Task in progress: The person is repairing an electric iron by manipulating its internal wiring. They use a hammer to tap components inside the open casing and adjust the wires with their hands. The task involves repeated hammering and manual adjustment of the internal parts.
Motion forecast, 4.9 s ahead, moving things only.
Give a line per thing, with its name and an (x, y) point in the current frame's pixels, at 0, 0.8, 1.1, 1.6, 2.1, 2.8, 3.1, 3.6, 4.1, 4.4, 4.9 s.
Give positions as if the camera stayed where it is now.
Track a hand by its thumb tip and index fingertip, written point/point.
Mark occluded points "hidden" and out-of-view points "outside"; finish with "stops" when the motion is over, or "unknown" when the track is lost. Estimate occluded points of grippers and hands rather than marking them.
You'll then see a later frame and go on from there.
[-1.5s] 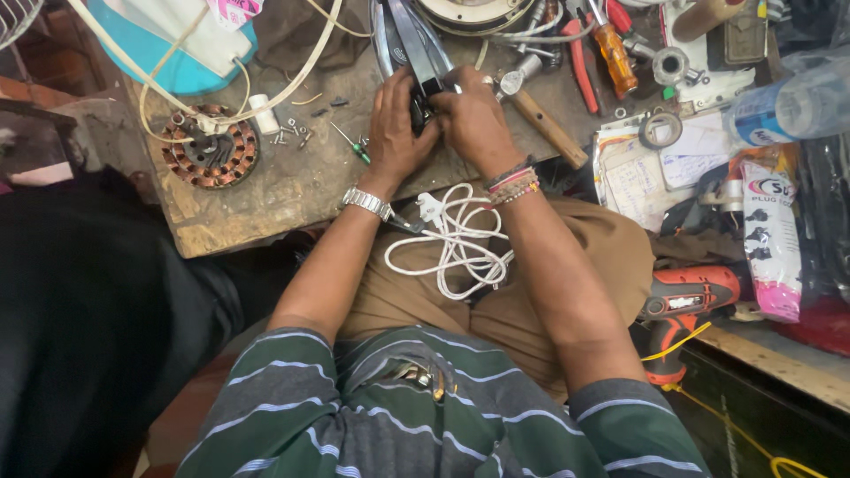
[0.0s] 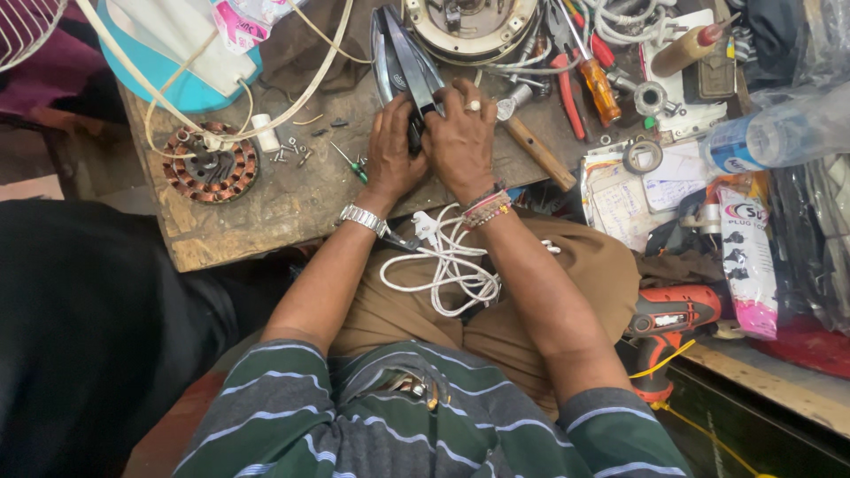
orange-handled screwdriver: (595, 80) (595, 80) (595, 80) (588, 62) (601, 90) (495, 127) (482, 116) (475, 116) (452, 106) (443, 90) (440, 89)
chrome and black electric iron: (405, 64) (408, 71) (415, 87) (414, 86) stops
right hand: (427, 129)/(430, 119) (431, 127)/(435, 126) (507, 108)/(508, 89) (591, 60)/(614, 61) (591, 93)/(658, 51) (490, 122)/(540, 77) (474, 118)/(507, 79) (469, 117)/(499, 78) (439, 110)/(449, 69) (435, 101)/(449, 53) (455, 100)/(447, 57)

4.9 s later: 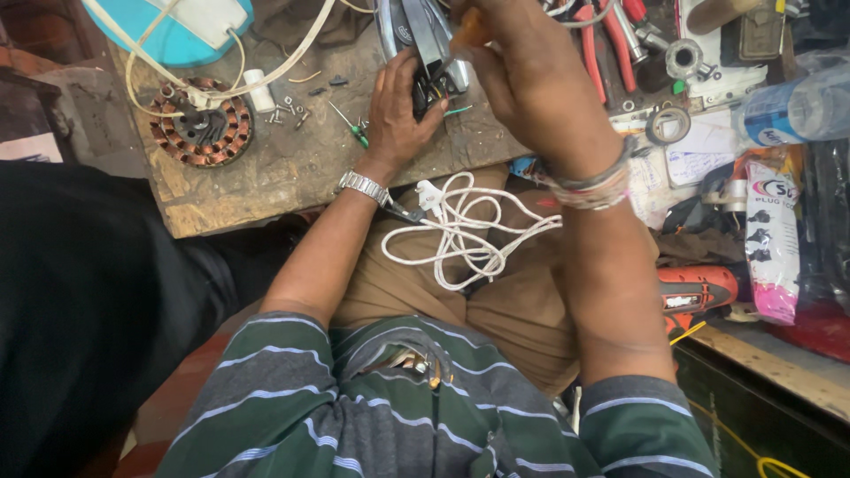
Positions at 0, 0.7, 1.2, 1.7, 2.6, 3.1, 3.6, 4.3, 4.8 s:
orange-handled screwdriver: (466, 36) (460, 31) (445, 49) (447, 49) (508, 37) (726, 26) (656, 29) (590, 33) (590, 33)
right hand: (477, 55)/(472, 0) (452, 44)/outside (443, 61)/outside (432, 67)/outside (496, 40)/(524, 6) (687, 23)/outside (540, 63)/(544, 49) (444, 98)/(448, 94) (440, 101)/(446, 96)

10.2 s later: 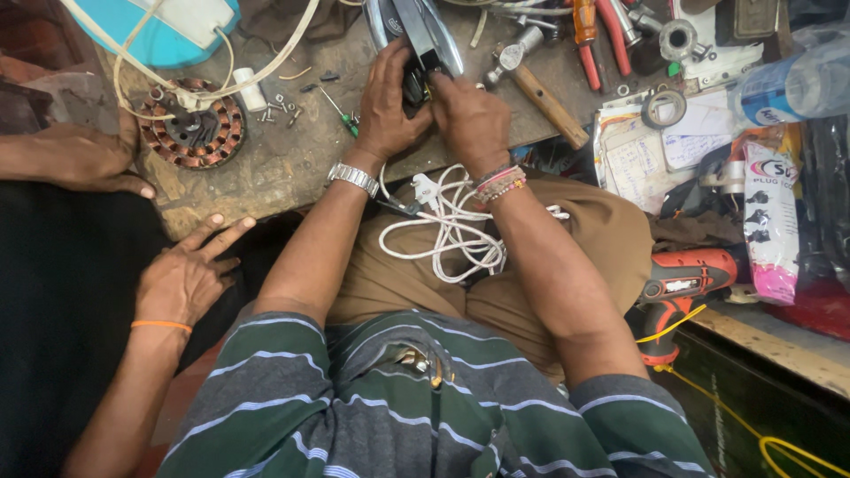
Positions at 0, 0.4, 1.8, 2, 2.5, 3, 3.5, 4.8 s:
right hand: (436, 96)/(436, 79) (435, 91)/(434, 79) (431, 99)/(439, 94) (433, 97)/(440, 92) (438, 96)/(445, 93) (436, 95)/(442, 92) (440, 88)/(433, 68) (440, 86)/(433, 70)

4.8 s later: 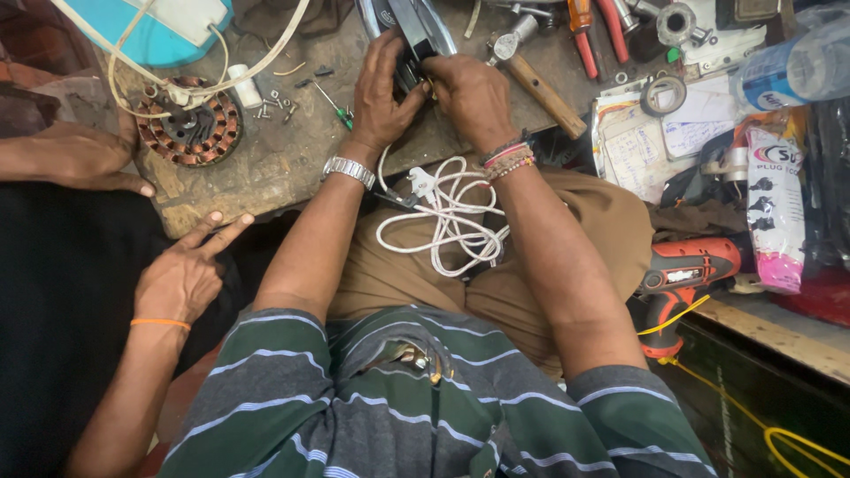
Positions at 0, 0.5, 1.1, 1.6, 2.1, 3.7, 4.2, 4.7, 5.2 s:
orange-handled screwdriver: (578, 11) (578, 11) (578, 11) (578, 11) (578, 11) hidden (505, 30) (469, 22) (468, 16)
right hand: (434, 79)/(427, 63) (433, 75)/(424, 68) (434, 76)/(420, 68) (433, 75)/(423, 68) (432, 79)/(423, 72) outside (492, 29)/outside (457, 27)/outside (453, 30)/outside

